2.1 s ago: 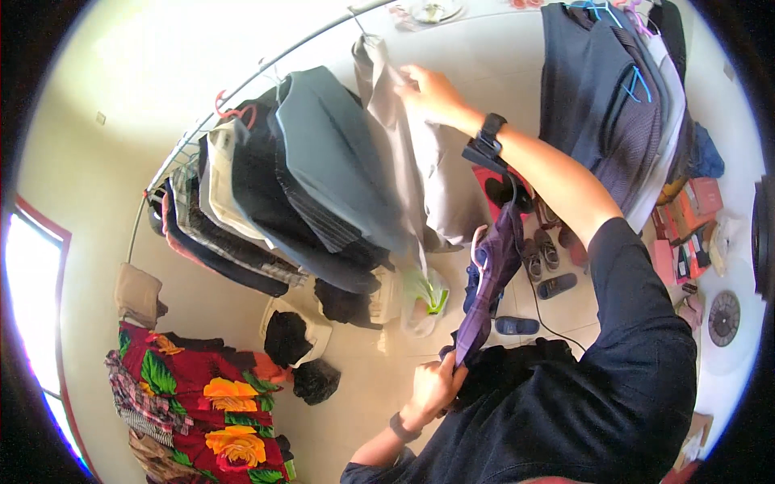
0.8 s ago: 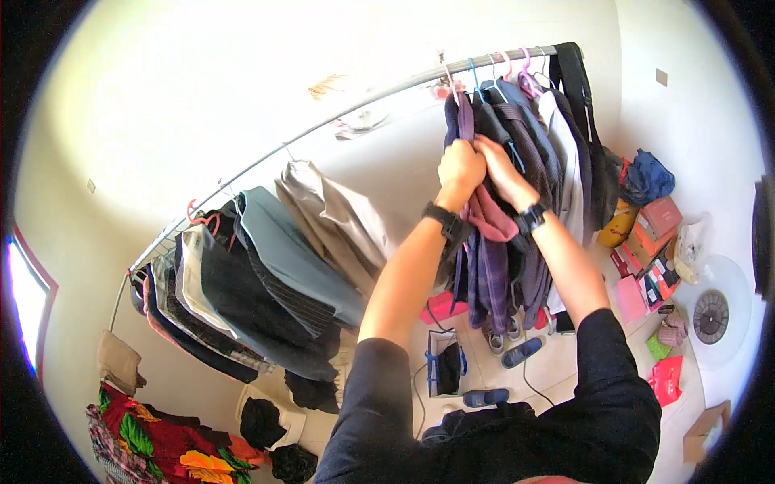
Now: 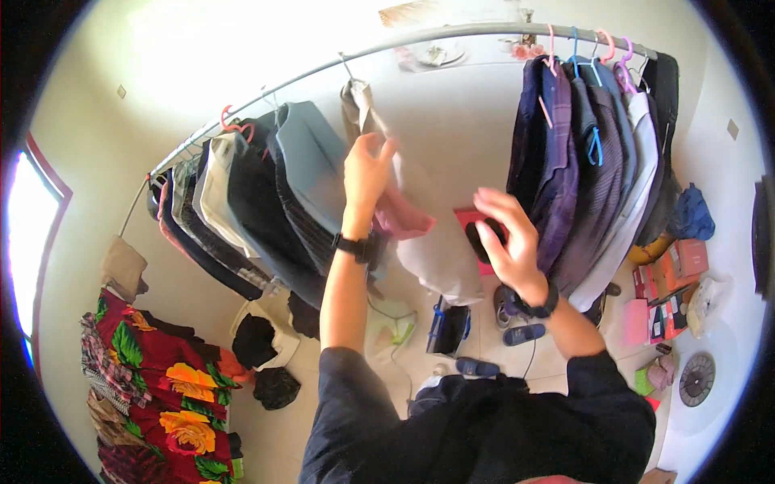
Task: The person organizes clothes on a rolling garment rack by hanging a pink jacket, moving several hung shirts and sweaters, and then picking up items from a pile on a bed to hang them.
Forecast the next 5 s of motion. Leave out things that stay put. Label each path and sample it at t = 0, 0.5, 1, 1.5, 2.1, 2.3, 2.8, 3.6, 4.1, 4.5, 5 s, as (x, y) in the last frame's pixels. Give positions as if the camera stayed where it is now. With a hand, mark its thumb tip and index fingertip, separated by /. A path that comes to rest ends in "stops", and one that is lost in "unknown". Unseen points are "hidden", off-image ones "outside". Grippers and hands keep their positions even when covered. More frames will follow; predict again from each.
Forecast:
beige jacket: (406, 200) (414, 197) (491, 200) (495, 178) stops
small pink cloth: (400, 215) (401, 192) (507, 186) (434, 274) (445, 347) (482, 320) (674, 125) (644, 67) (649, 78) (646, 66) (646, 66)
left hand: (392, 138)/(375, 135) (414, 133)/(411, 131) (544, 134)/(532, 135) (460, 224)/(464, 226) (428, 369)/(422, 365) (447, 329)/(454, 321) (635, 80)/(636, 84) (640, 49)/(618, 42) (643, 71)/(643, 54) (617, 265)/(625, 245) (287, 206)/(270, 190)
right hand: (484, 221)/(483, 201) (410, 167)/(407, 148) (540, 161)/(544, 145) (456, 278)/(462, 262) (461, 328)/(459, 319) (531, 309)/(530, 299) (683, 178)/(679, 170) (651, 86)/(647, 78) (644, 108)/(642, 105) (655, 244)/(652, 236) (394, 279)/(388, 274)

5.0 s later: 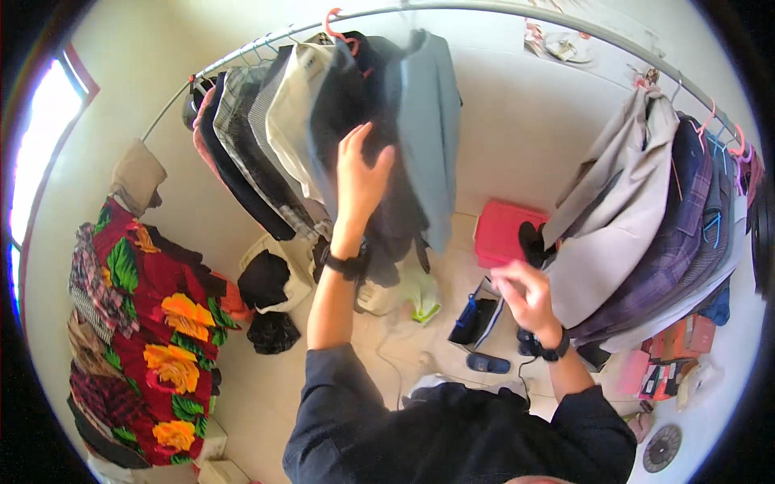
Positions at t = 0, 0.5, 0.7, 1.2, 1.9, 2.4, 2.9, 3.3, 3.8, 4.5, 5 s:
light blue shirt: (430, 133) (438, 130) (446, 122) (493, 142) (498, 311) (357, 304) (259, 302) (281, 245) (329, 141) (377, 148) (372, 156)
black pinstripe jacket: (390, 145) (400, 153) (400, 143) (430, 121) (413, 135) (413, 135) (413, 135) (413, 135) (413, 135) (413, 135) (442, 134)
slate blue jacket: (351, 157) (351, 157) (351, 157) (351, 157) (351, 157) (351, 157) (354, 152) (368, 136) (402, 163) (399, 147) (395, 142)
left hand: (390, 148)/(370, 121) (409, 127)/(400, 107) (413, 112)/(405, 99) (429, 113)/(421, 103) (424, 294)/(425, 283) (287, 324)/(286, 315) (206, 323)/(209, 322) (238, 271)/(242, 270) (290, 126)/(294, 139) (376, 60)/(368, 66) (400, 82)/(374, 62)
right hand: (503, 279)/(498, 270) (429, 97)/(443, 82) (452, 92)/(461, 82) (518, 71)/(519, 72) (571, 314)/(571, 312) (416, 266)/(402, 249) (324, 113)/(358, 80) (383, 102)/(384, 72) (423, 96)/(419, 66) (391, 111)/(401, 79) (460, 97)/(468, 98)

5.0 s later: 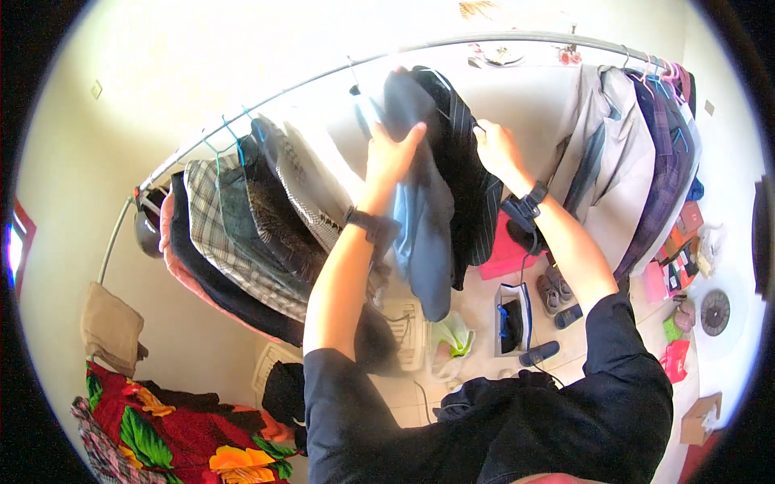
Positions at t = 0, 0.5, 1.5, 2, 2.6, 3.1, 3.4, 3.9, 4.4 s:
light blue shirt: (400, 218) (404, 210) (511, 187) (560, 132) (551, 133) (535, 162) stops
black pinstripe jacket: (466, 169) (531, 161) (606, 157) (631, 165) (633, 135) stops
slate blue jacket: (424, 194) (446, 200) (565, 180) (614, 180) (598, 170) stops
white shirt: (327, 157) (327, 157) (327, 157) (327, 157) (327, 157) (327, 157) (327, 157) (327, 157) (330, 201)
left hand: (419, 130)/(372, 118) (409, 133)/(388, 126) (558, 113)/(541, 115) (618, 116)/(600, 117) (567, 167)/(569, 145) (343, 232)/(328, 214) (334, 204)/(306, 188) (302, 195)/(281, 179) (287, 165)/(281, 173)
right hand: (475, 130)/(478, 128) (586, 117)/(585, 120) (632, 118)/(629, 117) (628, 130)/(628, 119) (635, 206)/(630, 198) (527, 297)/(519, 297) (455, 330)/(445, 329) (448, 333)/(440, 332) (455, 317)/(448, 318)

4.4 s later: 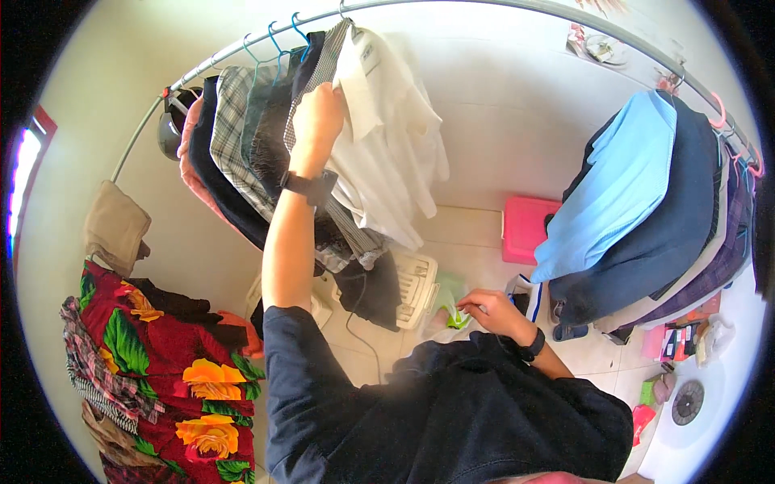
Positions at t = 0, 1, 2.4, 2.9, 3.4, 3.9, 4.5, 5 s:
white shirt: (381, 139) (346, 229) (266, 332) (283, 268) (351, 218) (440, 151) (561, 138) (600, 187)
gray-teal top bunched with dark garments: (281, 127) (281, 127) (341, 151) (397, 157) (540, 183) (632, 197) (655, 187) (673, 186)
left hand: (343, 87)/(334, 93) (267, 280)/(266, 274) (233, 388)/(230, 382) (241, 317)/(244, 316) (289, 253)/(289, 262) (358, 135)/(351, 152) (577, 76)/(561, 81) (644, 164)/(629, 170)
right hand: (470, 306)/(463, 303) (494, 222)/(486, 218) (345, 69)/(341, 53) (441, 60)/(426, 39) (634, 117)/(631, 95) (667, 147)/(670, 131) (656, 191)/(661, 175) (652, 212)/(655, 200)

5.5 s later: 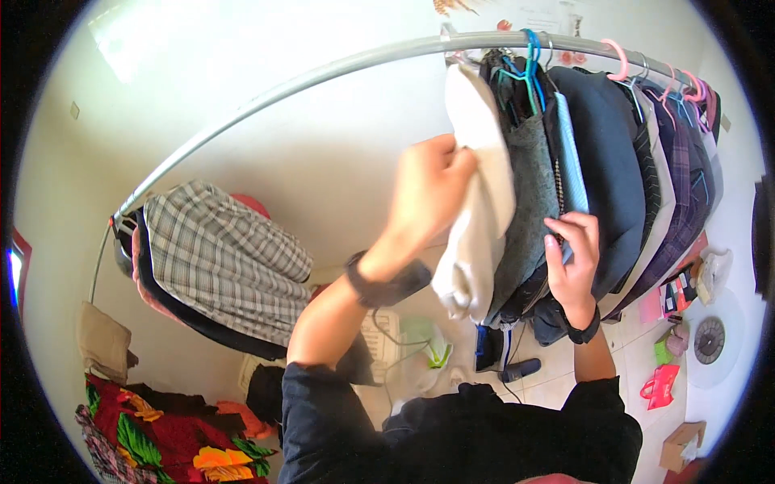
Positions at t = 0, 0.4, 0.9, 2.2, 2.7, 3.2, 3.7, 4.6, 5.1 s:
white shirt: (475, 194) (389, 215) (439, 206) (470, 226) stops
gray plaid shirt: (224, 260) (224, 260) (224, 260) (224, 260) (221, 280) (226, 260) (213, 267) (220, 405) (224, 426)
left hand: (466, 153)/(464, 160) (333, 151)/(348, 143) (444, 110)/(445, 121) (180, 305)/(177, 297) (177, 250)/(165, 236) (178, 223)/(179, 227) (157, 236)/(158, 242) (190, 444)/(188, 442) (210, 462)/(206, 460)
right hand: (552, 234)/(553, 219) (558, 228)/(560, 211) (559, 233)/(560, 213) (360, 375)/(353, 374) (323, 396)/(319, 392) (336, 394)/(335, 388) (363, 390)/(362, 386) (229, 324)/(225, 318) (158, 235)/(163, 209)

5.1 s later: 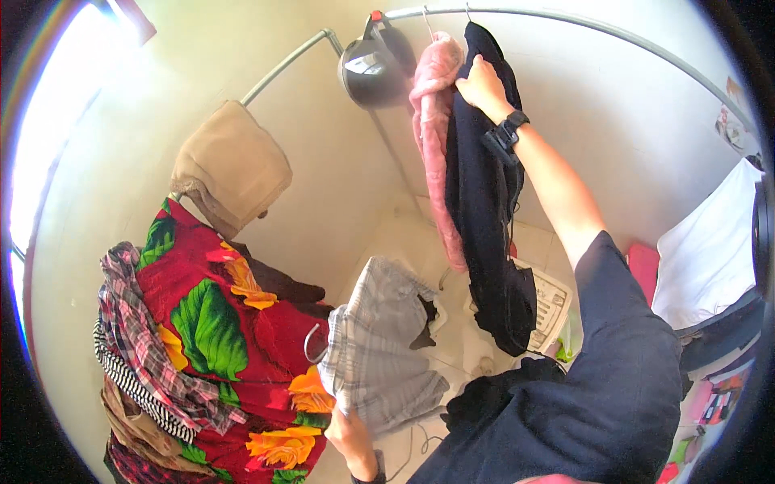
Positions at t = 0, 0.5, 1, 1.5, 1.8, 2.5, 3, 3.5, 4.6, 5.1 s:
gray plaid shirt: (381, 351) (370, 335) (429, 328) (499, 301) (548, 274) (653, 180) (686, 190) (697, 226) (685, 231) (677, 208)
dark navy blazer: (487, 175) (525, 144) (591, 161) (671, 208) (713, 229) (721, 240) (728, 236) (730, 241) (741, 238) (741, 238)
left hand: (350, 404)/(343, 399) (355, 391)/(346, 393) (383, 383)/(380, 377) (447, 350)/(444, 347) (506, 311)/(499, 315) (658, 129)/(646, 130) (701, 154)/(690, 155) (725, 188)/(714, 183) (495, 229)/(500, 223) (442, 173)/(426, 150)
right hand: (460, 74)/(482, 55) (538, 70)/(543, 69) (640, 103)/(646, 101) (724, 170)/(728, 169) (751, 206)/(754, 207) (740, 201)/(747, 200) (738, 230)/(750, 210) (734, 245)/(749, 223) (721, 237)/(723, 239) (697, 225)/(713, 218)

